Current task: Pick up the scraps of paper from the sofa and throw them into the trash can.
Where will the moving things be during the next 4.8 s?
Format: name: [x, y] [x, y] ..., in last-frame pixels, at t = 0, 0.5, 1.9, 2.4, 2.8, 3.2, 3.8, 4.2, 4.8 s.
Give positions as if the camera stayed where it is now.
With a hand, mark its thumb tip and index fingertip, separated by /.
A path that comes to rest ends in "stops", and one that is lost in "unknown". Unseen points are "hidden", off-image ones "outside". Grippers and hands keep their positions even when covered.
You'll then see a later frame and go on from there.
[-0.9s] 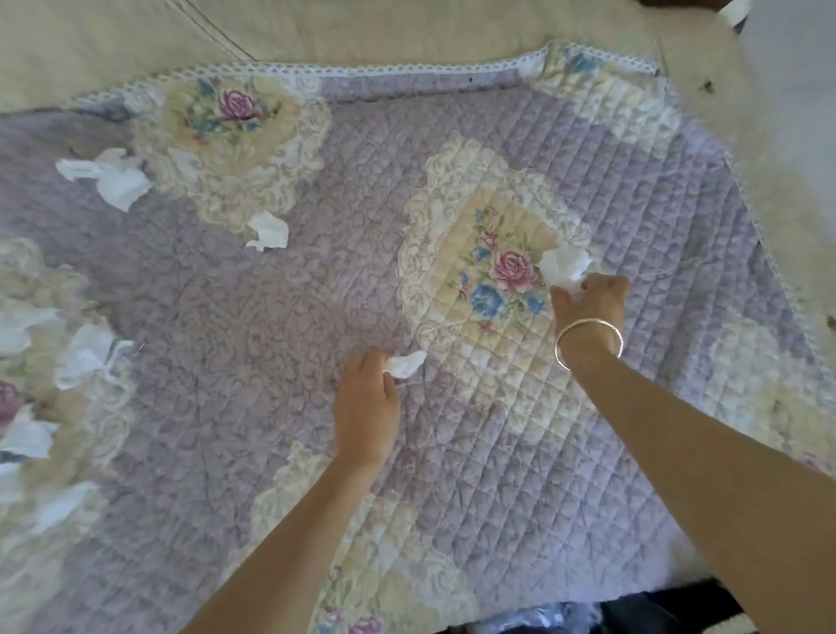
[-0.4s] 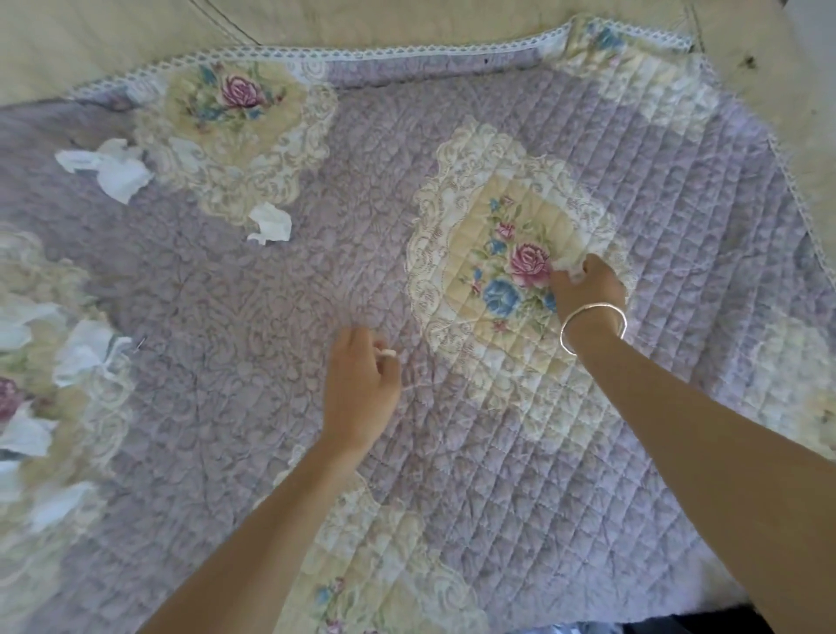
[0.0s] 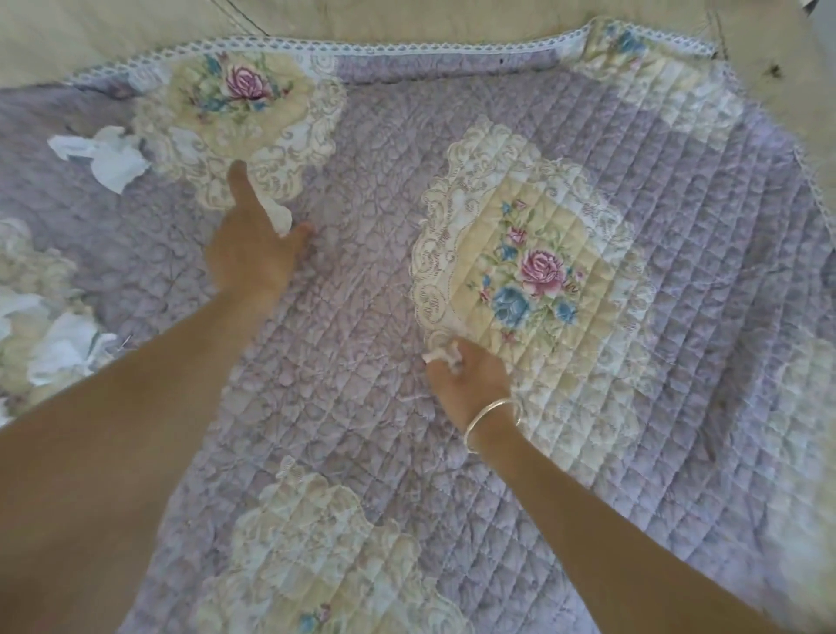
white paper scrap: [443, 354] [445, 344] outside hidden hidden hidden hidden hidden hidden
white paper scrap: [276, 216] [327, 264] outside hidden hidden hidden hidden hidden hidden
white paper scrap: [16, 309] [16, 309] [16, 309] [16, 309] [16, 309] [16, 309] [16, 309] [16, 309] outside
white paper scrap: [4, 432] [4, 432] [4, 432] [4, 432] [4, 432] [4, 432] [4, 432] [58, 415] hidden
left hand: [300, 214]/[234, 163] [331, 259]/[333, 270] outside outside outside unknown
right hand: [430, 357]/[428, 363] [430, 351]/[439, 369] outside outside outside unknown

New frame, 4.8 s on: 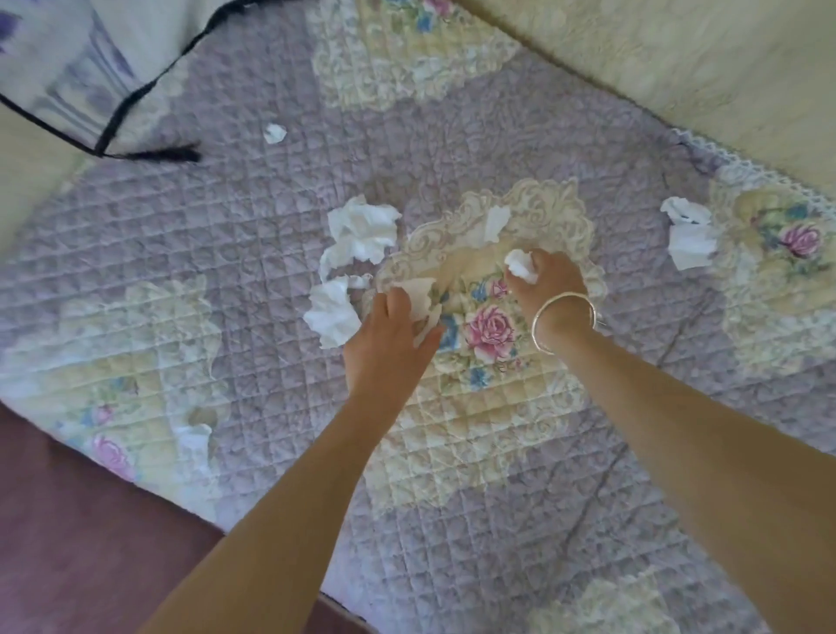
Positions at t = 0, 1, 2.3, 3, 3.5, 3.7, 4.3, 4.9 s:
crumpled white paper scrap: [690, 234] [690, 234] [690, 234] [690, 234] [690, 234] [682, 223] [678, 271] outside
large crumpled white paper scrap: [361, 231] [344, 242] [291, 225] [274, 168] [604, 264] [614, 276] [639, 310] outside
crumpled white paper scrap: [332, 311] [327, 294] hidden hidden hidden hidden hidden hidden
white paper scrap: [195, 446] [195, 446] [140, 449] [221, 209] [537, 209] [593, 248] [595, 296] outside
tiny white paper scrap: [274, 133] [274, 133] [274, 133] [280, 125] [633, 227] hidden hidden hidden
left hand: [437, 319]/[399, 303] [320, 305]/[311, 308] [139, 438]/[147, 455] [213, 212]/[217, 204] [549, 208]/[534, 194] [607, 250]/[586, 241] [591, 286]/[592, 286] outside
right hand: [507, 265]/[526, 257] [318, 256]/[337, 219] [267, 224]/[281, 210] [274, 130]/[270, 146] [619, 211]/[615, 248] [685, 192]/[709, 221] [666, 270]/[660, 282] outside

